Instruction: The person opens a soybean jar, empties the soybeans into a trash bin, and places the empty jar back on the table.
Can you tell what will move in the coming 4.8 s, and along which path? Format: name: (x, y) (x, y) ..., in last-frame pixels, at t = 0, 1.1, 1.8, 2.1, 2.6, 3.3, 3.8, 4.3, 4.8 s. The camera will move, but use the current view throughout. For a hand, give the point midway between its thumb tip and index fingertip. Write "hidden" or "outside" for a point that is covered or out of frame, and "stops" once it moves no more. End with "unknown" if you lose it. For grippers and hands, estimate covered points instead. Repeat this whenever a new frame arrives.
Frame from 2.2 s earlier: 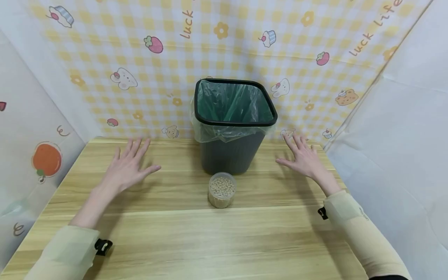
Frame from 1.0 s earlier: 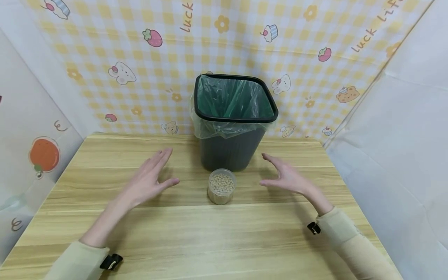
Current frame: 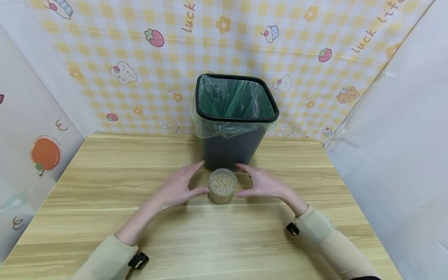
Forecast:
clear plastic jar: (222, 188) (223, 188) (224, 186) (224, 184) (222, 184) (221, 184) (220, 181) (220, 184) (219, 198)
round clear plastic lid: (223, 181) (223, 182) (224, 180) (223, 178) (221, 178) (219, 179) (219, 175) (219, 179) (218, 194)
yellow soybeans: (222, 187) (223, 185) (224, 183) (223, 181) (221, 181) (220, 181) (219, 178) (219, 182) (218, 197)
left hand: (203, 176) (221, 182) (222, 180) (220, 178) (219, 178) (219, 180) (219, 177) (216, 177) (216, 192)
right hand: (233, 180) (221, 187) (221, 186) (220, 184) (219, 183) (217, 185) (218, 181) (217, 186) (217, 200)

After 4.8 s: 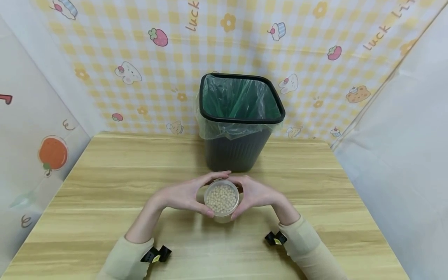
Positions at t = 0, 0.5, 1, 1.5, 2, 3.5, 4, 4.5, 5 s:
clear plastic jar: (223, 201) (222, 192) (220, 186) (220, 200) (219, 200) (223, 187) (237, 185) (265, 176) (289, 167)
round clear plastic lid: (221, 197) (219, 188) (218, 182) (219, 195) (218, 196) (224, 184) (211, 185) (201, 192) (207, 202)
yellow soybeans: (222, 199) (220, 191) (219, 185) (220, 198) (219, 199) (222, 186) (236, 183) (265, 174) (289, 165)
left hand: (219, 195) (220, 189) (216, 184) (217, 196) (219, 199) (221, 181) (209, 180) (197, 190) (203, 202)
right hand: (220, 203) (219, 194) (217, 188) (218, 199) (218, 200) (220, 190) (234, 188) (262, 178) (288, 169)

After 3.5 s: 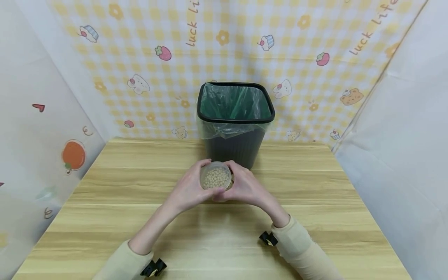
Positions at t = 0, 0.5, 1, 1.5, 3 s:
clear plastic jar: (218, 181) (230, 179) (255, 171) (278, 163) (297, 150)
round clear plastic lid: (215, 176) (204, 176) (197, 184) (204, 195) (204, 199)
yellow soybeans: (216, 180) (229, 178) (255, 169) (278, 161) (299, 147)
left hand: (214, 175) (204, 174) (195, 184) (201, 197) (192, 154)
right hand: (215, 183) (227, 182) (253, 173) (277, 165) (297, 148)

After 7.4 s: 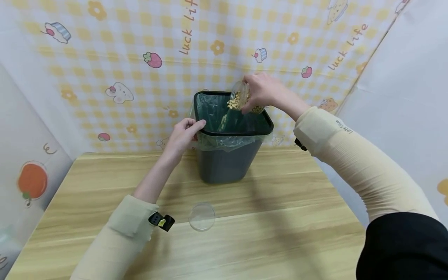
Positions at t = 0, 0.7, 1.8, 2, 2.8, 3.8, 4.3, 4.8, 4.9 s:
yellow soybeans: (240, 103) (233, 102) (235, 102) (235, 103) (236, 107) (232, 118) hidden hidden hidden
right hand: (240, 98) (236, 96) (240, 94) (240, 94) (241, 94) (240, 96) (236, 99) (231, 96) (231, 96)

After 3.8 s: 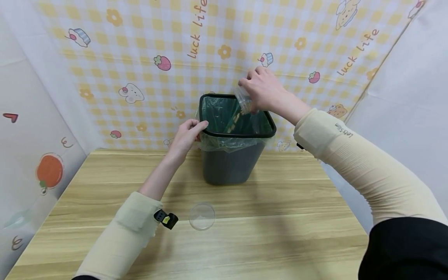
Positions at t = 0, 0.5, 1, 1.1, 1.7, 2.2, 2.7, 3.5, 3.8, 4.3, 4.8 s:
clear plastic jar: (251, 96) (246, 98) (244, 101) (244, 102) (244, 99) (251, 94) (277, 93) (297, 133) (286, 153) (259, 180) (241, 200)
right hand: (244, 98) (240, 102) (235, 99) (235, 98) (235, 96) (242, 96) (277, 89) (300, 130) (287, 152) (260, 182) (242, 201)

